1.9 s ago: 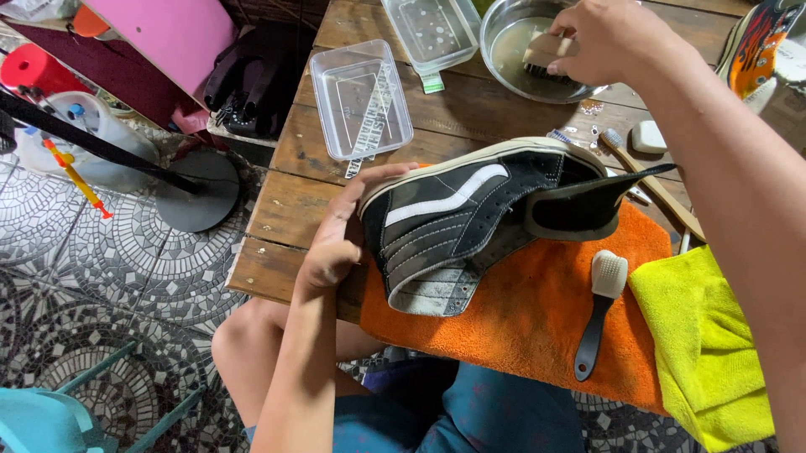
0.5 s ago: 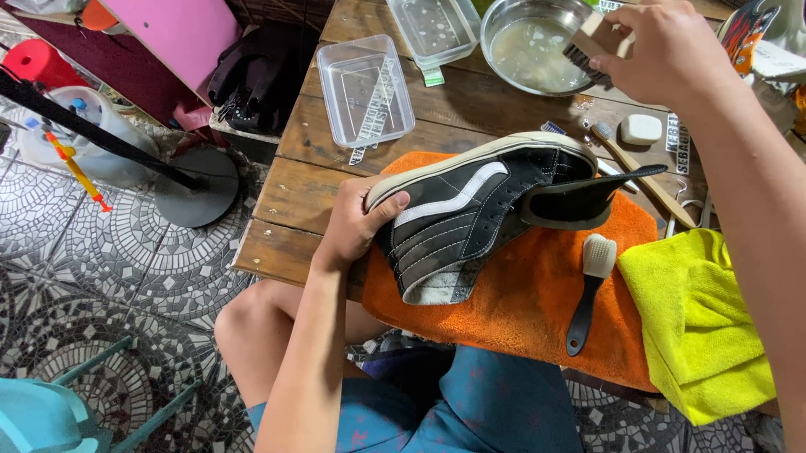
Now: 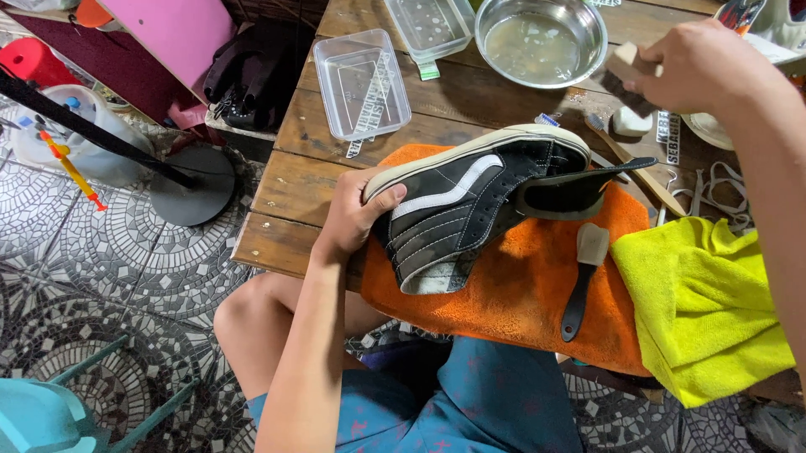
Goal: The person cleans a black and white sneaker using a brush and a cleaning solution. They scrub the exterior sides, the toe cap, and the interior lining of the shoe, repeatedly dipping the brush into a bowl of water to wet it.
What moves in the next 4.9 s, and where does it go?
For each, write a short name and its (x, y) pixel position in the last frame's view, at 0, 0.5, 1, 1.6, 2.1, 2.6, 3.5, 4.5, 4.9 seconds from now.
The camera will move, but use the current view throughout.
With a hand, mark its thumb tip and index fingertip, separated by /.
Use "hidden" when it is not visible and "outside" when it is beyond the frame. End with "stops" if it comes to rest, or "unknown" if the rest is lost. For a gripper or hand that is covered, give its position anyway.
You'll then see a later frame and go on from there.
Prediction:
black and white high-top sneaker: (471, 203) (472, 202) (469, 199) (471, 198) (471, 196) (472, 196) (476, 191) stops
wooden block scrub brush: (628, 78) (565, 153) (487, 245) (483, 260) (481, 261) (495, 268) (481, 266) (475, 256) (487, 247)
left hand: (404, 188)/(382, 207) (402, 187)/(394, 205) (400, 181)/(414, 186) (400, 183)/(417, 183) (398, 182)/(418, 177) (399, 182)/(420, 177) (402, 180)/(420, 180) (405, 179)/(418, 184) (405, 179)/(430, 160)

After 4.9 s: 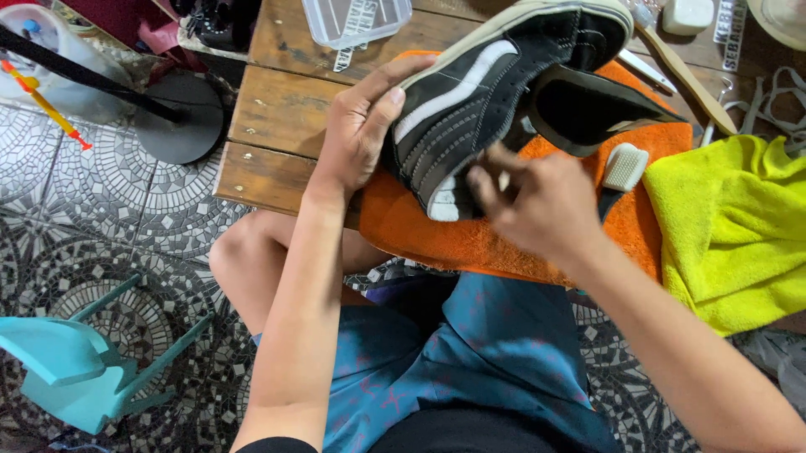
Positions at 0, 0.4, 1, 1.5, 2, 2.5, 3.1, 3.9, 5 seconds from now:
black and white high-top sneaker: (494, 98) (500, 94) (502, 88) (503, 95) (503, 100) (505, 99) (507, 98) (511, 106) (511, 108)
wooden block scrub brush: (500, 177) (517, 143) (512, 141) (497, 195) (533, 150) (485, 206) (498, 175) (484, 207) (468, 235)
left hand: (402, 91)/(434, 65) (401, 84)/(435, 61) (400, 86)/(433, 60) (404, 94)/(436, 66) (407, 100)/(438, 69) (409, 100)/(438, 67) (411, 97)/(438, 68) (413, 98)/(439, 69) (415, 105)/(438, 72)
right hand: (477, 176)/(484, 155) (504, 144)/(501, 144) (491, 144)/(494, 157) (488, 198)/(490, 174) (518, 153)/(519, 160) (475, 199)/(485, 179) (483, 175)/(489, 194) (468, 202)/(476, 201) (457, 251)/(459, 231)

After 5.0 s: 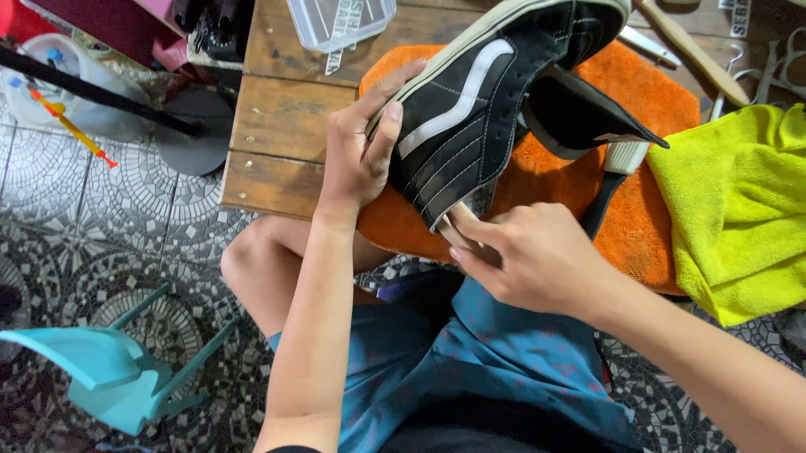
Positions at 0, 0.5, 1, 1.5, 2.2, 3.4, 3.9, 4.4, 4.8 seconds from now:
wooden block scrub brush: (463, 229) (463, 219) (476, 194) (519, 145) (489, 167) (507, 142) (457, 195) (494, 142) (458, 182)
left hand: (396, 103)/(418, 68) (395, 101)/(417, 66) (388, 94)/(415, 64) (389, 95)/(415, 64) (390, 92)/(417, 58) (390, 92)/(417, 62) (385, 91)/(414, 61) stops
right hand: (452, 246)/(455, 225) (452, 240)/(458, 218) (469, 178)/(475, 171) (502, 153)/(520, 166) (478, 160)/(479, 168) (487, 140)/(501, 149) (457, 189)/(463, 178) (475, 142)/(491, 161) (459, 159)/(468, 179)

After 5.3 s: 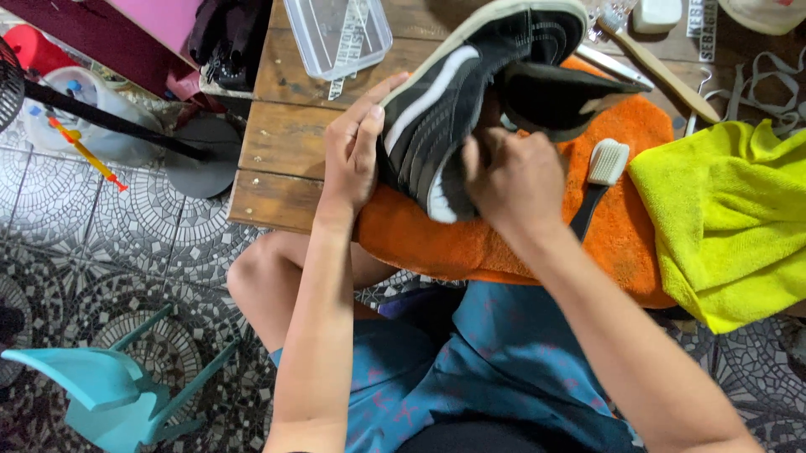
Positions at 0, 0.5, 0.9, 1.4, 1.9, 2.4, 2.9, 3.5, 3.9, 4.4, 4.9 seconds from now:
wooden block scrub brush: (486, 145) (468, 161) (484, 136) (476, 160) (456, 167) (450, 189) (489, 165) (499, 152) (495, 177) (494, 196) (507, 163)
right hand: (468, 144)/(478, 171) (455, 163)/(471, 171) (464, 130)/(465, 143) (454, 162)/(474, 174) (442, 158)/(454, 139) (450, 175)/(451, 166) (467, 157)/(486, 174) (481, 152)/(494, 169) (477, 174)/(485, 175) (479, 200)/(482, 182) (493, 183)/(499, 174)

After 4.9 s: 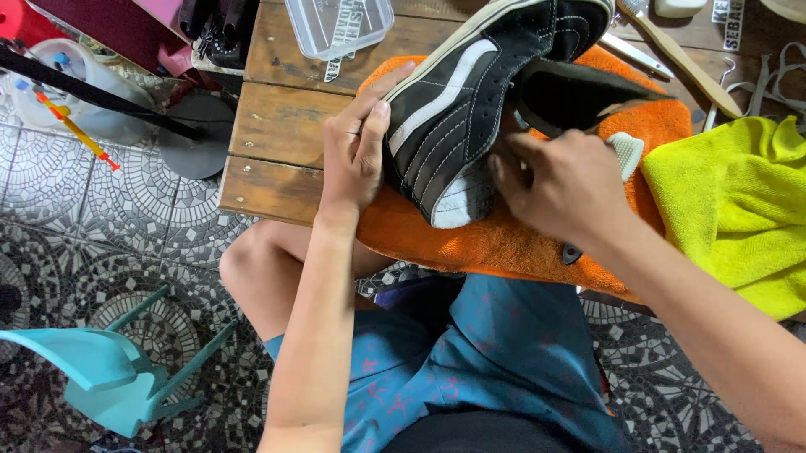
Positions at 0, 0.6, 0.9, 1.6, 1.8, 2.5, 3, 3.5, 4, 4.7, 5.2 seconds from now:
black and white high-top sneaker: (486, 97) (491, 98) (492, 98) (496, 107) (495, 107) (496, 111) (492, 107) (493, 108) (488, 104) stops
wooden block scrub brush: (514, 157) (506, 168) (486, 180) (460, 236) (494, 199) (508, 193) (460, 230) (505, 181) (471, 216) (488, 220) (513, 191)
right hand: (499, 178)/(504, 168) (482, 173)/(495, 185) (461, 183)/(476, 197) (449, 240)/(457, 236) (479, 206)/(477, 205) (484, 196)/(494, 189) (454, 245)/(455, 230) (482, 179)/(494, 191) (469, 228)/(466, 196) (478, 222)/(482, 207) (491, 191)/(504, 193)

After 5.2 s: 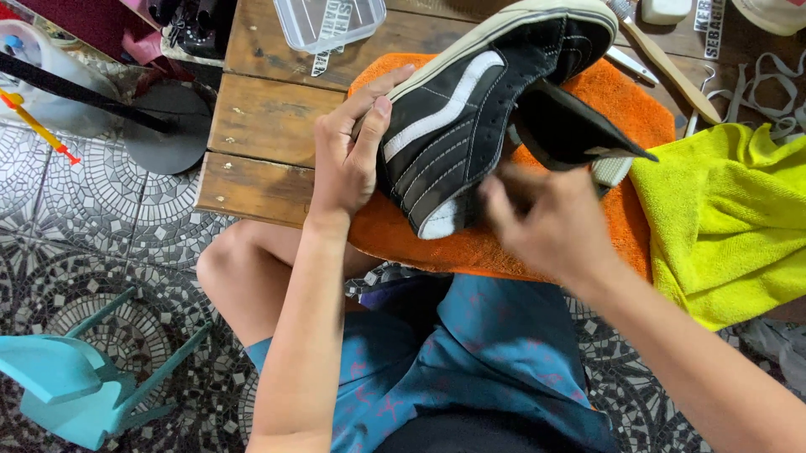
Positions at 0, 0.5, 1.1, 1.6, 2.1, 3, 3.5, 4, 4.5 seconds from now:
wooden block scrub brush: (508, 195) (525, 179) (484, 205) (490, 173) (445, 203) (429, 202) (510, 167) (455, 221) (478, 186)
right hand: (485, 195)/(498, 197) (492, 190)/(486, 193) (474, 204)/(481, 192) (466, 185)/(486, 206) (434, 205)/(449, 205) (431, 208)/(449, 200) (482, 173)/(483, 170) (449, 198)/(459, 220) (458, 184)/(476, 212)

